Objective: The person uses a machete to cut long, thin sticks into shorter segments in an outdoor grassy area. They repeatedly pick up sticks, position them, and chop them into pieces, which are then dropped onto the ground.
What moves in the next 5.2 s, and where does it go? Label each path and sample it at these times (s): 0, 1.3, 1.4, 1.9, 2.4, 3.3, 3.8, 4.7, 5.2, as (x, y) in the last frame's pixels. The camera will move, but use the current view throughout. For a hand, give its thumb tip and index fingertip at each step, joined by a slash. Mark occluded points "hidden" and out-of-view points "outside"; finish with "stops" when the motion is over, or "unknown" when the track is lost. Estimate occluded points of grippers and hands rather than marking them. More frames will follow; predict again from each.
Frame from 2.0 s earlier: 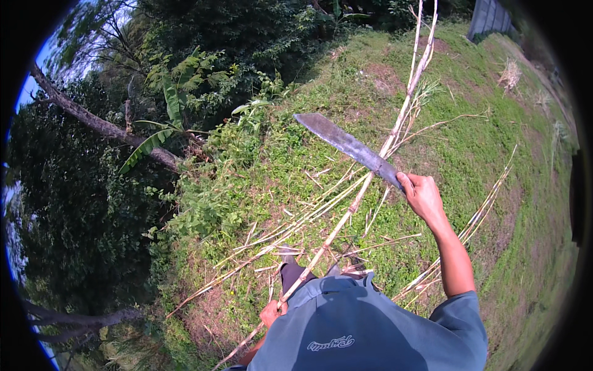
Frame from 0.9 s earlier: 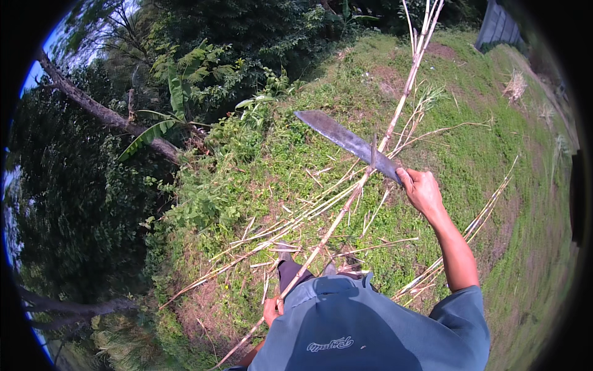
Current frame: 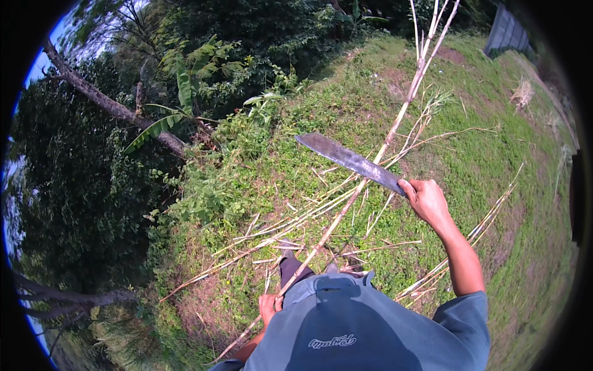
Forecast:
machete with wooden handle: (358, 164) (405, 105) (403, 109) (422, 112) (456, 143) (427, 227) (413, 255) (451, 94) (476, 80)
long pale cane stalk: (343, 212) (352, 215) (350, 212) (357, 208) (344, 200) (296, 194) (304, 205) (285, 285) (290, 291)
left hand: (281, 298)/(279, 295) (292, 285)/(294, 283) (294, 278)/(293, 280) (299, 274)/(293, 281) (292, 266)/(288, 271) (275, 238)/(270, 244) (281, 248)/(276, 260) (269, 298)/(268, 303) (265, 311)/(264, 316)
right hand: (403, 181)/(411, 193) (430, 139)/(428, 158) (429, 145)/(428, 164) (441, 152)/(441, 167) (446, 179)/(457, 166) (483, 227)/(484, 227) (404, 283)/(406, 286) (436, 105)/(424, 106) (458, 87)/(446, 85)

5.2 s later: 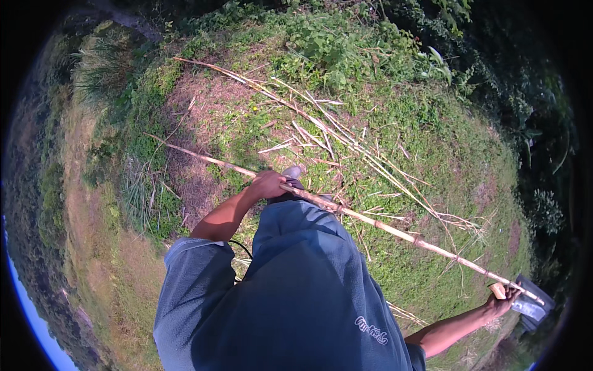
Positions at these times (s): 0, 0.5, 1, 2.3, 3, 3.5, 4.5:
machete with wooden handle: (522, 305) (488, 266) (440, 232) (401, 331) (345, 325) (274, 317) (325, 351)
long pale cane stalk: (345, 211) (398, 202) (433, 210) (485, 269) (458, 271) (428, 302) (362, 305)
left hand: (291, 186)/(280, 187) (293, 180)/(285, 176) (344, 196)/(334, 191) (498, 272)/(484, 268) (501, 255)/(499, 261) (432, 303)/(433, 302) (281, 155)/(279, 147)
right hand: (519, 292)/(519, 282) (477, 256)/(475, 257) (426, 215)/(420, 212) (376, 319)/(375, 316) (322, 313)/(317, 316) (255, 298)/(248, 301) (326, 337)/(323, 337)

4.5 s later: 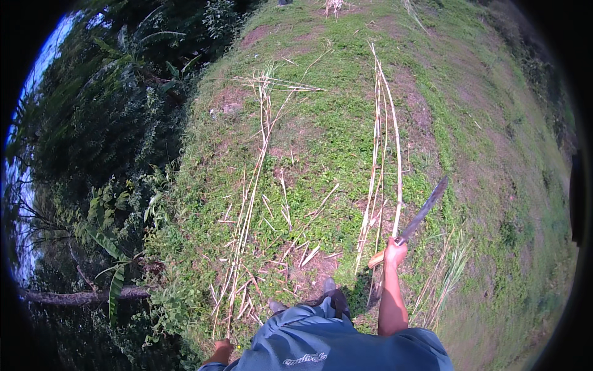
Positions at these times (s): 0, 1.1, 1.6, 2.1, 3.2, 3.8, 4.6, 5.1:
machete with wooden handle: (414, 223) (352, 275) (325, 257) (260, 245) (207, 202) (205, 214) (163, 236) (167, 240)
long orange-brown cane stalk: hidden (234, 261) (234, 261) (240, 270) (193, 277) (194, 285) (162, 281) (168, 286)
leafy green vine: hidden hidden hidden (241, 266) (182, 251) (195, 250) (154, 280) (153, 311)
left hand: (233, 342)/(230, 343) (254, 339)/(257, 341) (229, 291)/(231, 292) (235, 288)/(236, 290) (156, 293)/(156, 299) (179, 294)/(190, 298) (132, 322)/(137, 318) (133, 360)/(135, 348)
right hand: (391, 237)/(392, 241) (356, 296)/(359, 297) (327, 273)/(332, 273) (256, 252)/(260, 251) (212, 230)/(218, 230) (197, 234)/(199, 234) (168, 257)/(174, 257) (183, 257)/(187, 253)

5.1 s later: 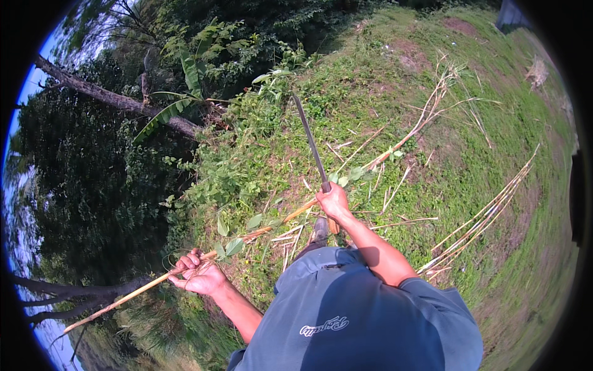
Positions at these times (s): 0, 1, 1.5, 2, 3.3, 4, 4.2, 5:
machete with wooden handle: (316, 158) (351, 151) (308, 135) (409, 182) hidden (428, 109) (431, 116) (390, 108)
long orange-brown cane stalk: (287, 218) (277, 204) (284, 180) (270, 177) (187, 118) (291, 181) (300, 197) (342, 186)
leafy green vine: (243, 234) (204, 228) (207, 195) (116, 229) (100, 155) (156, 265) (174, 274) hidden
left hand: (167, 278)/(183, 270) (192, 266)/(176, 288) (213, 199)/(220, 194) (118, 239)/(121, 221) (36, 206)/(41, 213) (171, 248)/(174, 249) (199, 261)/(201, 260) (318, 193)/(320, 187)
right hand: (321, 193)/(327, 191) (325, 174)/(330, 176) (302, 174)/(307, 179) (399, 210)/(403, 217) (398, 258)/(399, 263) (403, 124)/(404, 129) (401, 119)/(403, 121) (364, 126)/(372, 129)

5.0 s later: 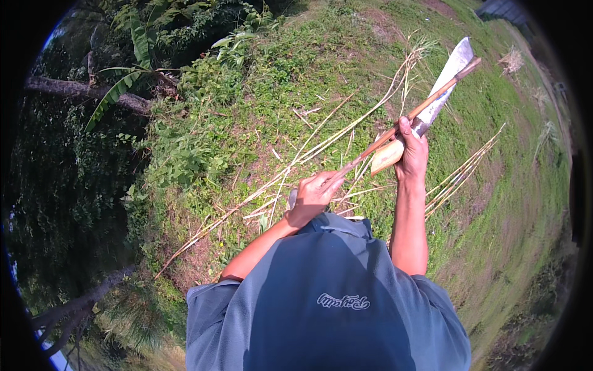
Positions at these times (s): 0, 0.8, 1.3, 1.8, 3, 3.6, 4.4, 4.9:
machete with wooden handle: (433, 107) (418, 109) (394, 115) (425, 102) (505, 101) (505, 100) (537, 127) (520, 115)
long orange-brown cane stalk: (347, 169) (342, 158) (344, 152) (361, 147) (358, 173) (376, 163) (402, 149) (383, 137)
left hand: (337, 183)/(336, 175) (335, 172)/(338, 169) (326, 158)/(335, 162) (352, 145)/(357, 159) (362, 160)/(368, 165) (418, 119)/(414, 135) (433, 138)/(427, 147) (407, 105)/(412, 126)
right hand: (404, 119)/(407, 121) (398, 117)/(396, 115) (368, 145)/(373, 155) (371, 145)/(364, 138) (465, 101)/(462, 105) (466, 107)/(462, 110) (504, 103)/(503, 104) (485, 105)/(484, 111)

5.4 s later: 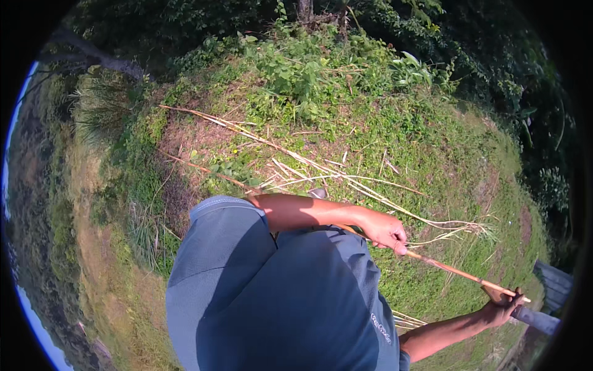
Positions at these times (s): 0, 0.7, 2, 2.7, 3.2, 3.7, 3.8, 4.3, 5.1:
machete with wooden handle: (528, 316) (552, 304) hidden (521, 361) hidden hidden hidden (510, 365) hidden
long orange-brown cane stalk: (361, 235) (330, 219) (405, 228) (341, 297) (408, 261) (417, 259) (419, 254) (412, 235) (403, 193)
leafy green vine: (232, 176) (208, 187) (263, 176) (154, 211) (214, 203) (312, 191) (308, 179) (319, 171) (201, 168)
left hand: (404, 252)/(393, 252) (263, 196)/(261, 187) (308, 193)/(305, 190) (140, 199)/(137, 200) (324, 236)/(335, 218) (380, 239)/(378, 234) (394, 242)/(391, 237) (364, 204)/(363, 196) (175, 154)/(168, 160)
right hand: (520, 300)/(519, 293) (554, 291)/(553, 279) unknown

